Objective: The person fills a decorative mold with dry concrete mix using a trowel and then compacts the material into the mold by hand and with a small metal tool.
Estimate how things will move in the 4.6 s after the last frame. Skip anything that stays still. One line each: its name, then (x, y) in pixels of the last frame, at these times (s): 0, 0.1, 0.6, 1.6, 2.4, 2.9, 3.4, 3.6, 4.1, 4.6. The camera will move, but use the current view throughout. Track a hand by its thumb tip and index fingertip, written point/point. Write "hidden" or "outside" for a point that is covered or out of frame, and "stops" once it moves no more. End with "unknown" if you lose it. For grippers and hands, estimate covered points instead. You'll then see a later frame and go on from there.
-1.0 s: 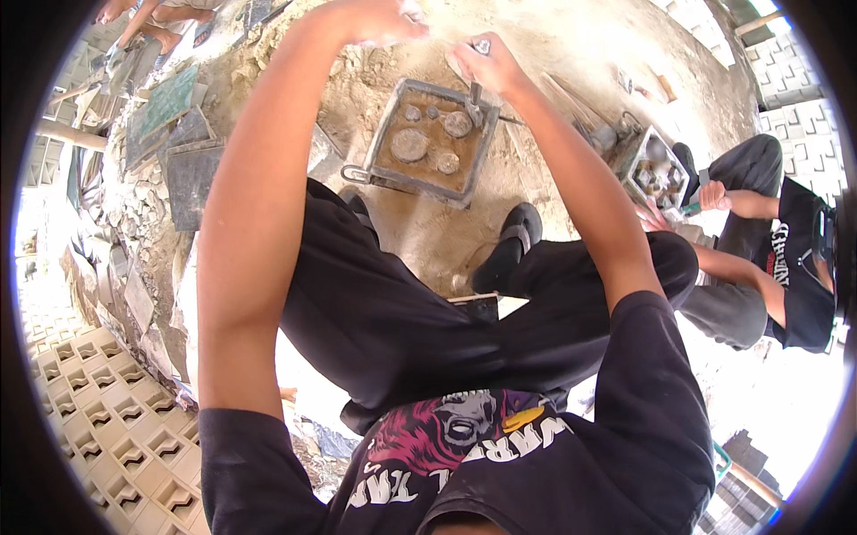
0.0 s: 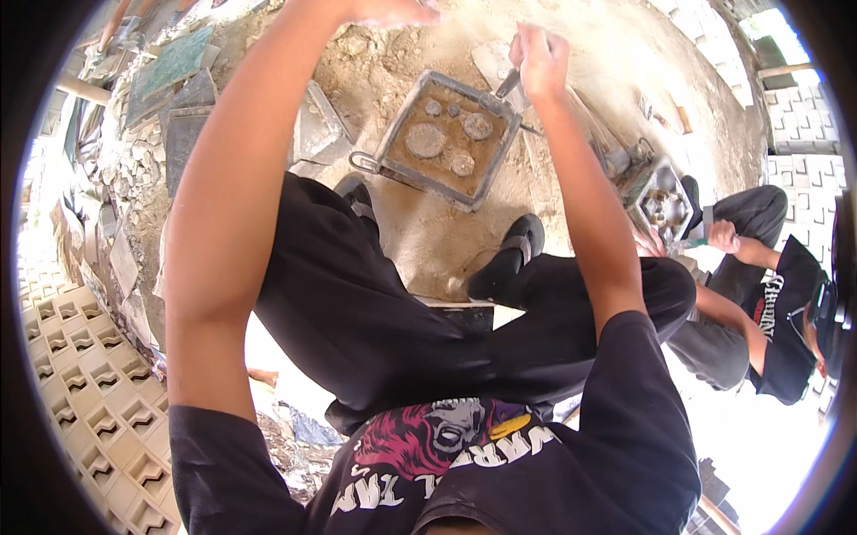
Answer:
small metal tamping tool: (513, 78) (487, 77) (459, 59) (455, 61) (499, 78) (487, 77) (458, 54) (456, 53) (468, 59) (455, 62)
left hand: (451, 22)/(420, 19) (440, 27)/(417, 21) (411, 31)/(386, 25) (383, 36)/(371, 32) (433, 33)/(411, 17) (455, 33)/(432, 23) (432, 30)/(409, 19) (425, 31)/(403, 21) (404, 28)/(388, 26) (411, 28)/(391, 24)
right hand: (513, 31)/(512, 62) (479, 33)/(484, 61) (444, 13)/(448, 39) (437, 35)/(449, 53) (494, 49)/(496, 69) (476, 44)/(476, 63) (433, 34)/(445, 55) (427, 30)/(439, 51) (453, 24)/(461, 49) (430, 25)/(433, 45)

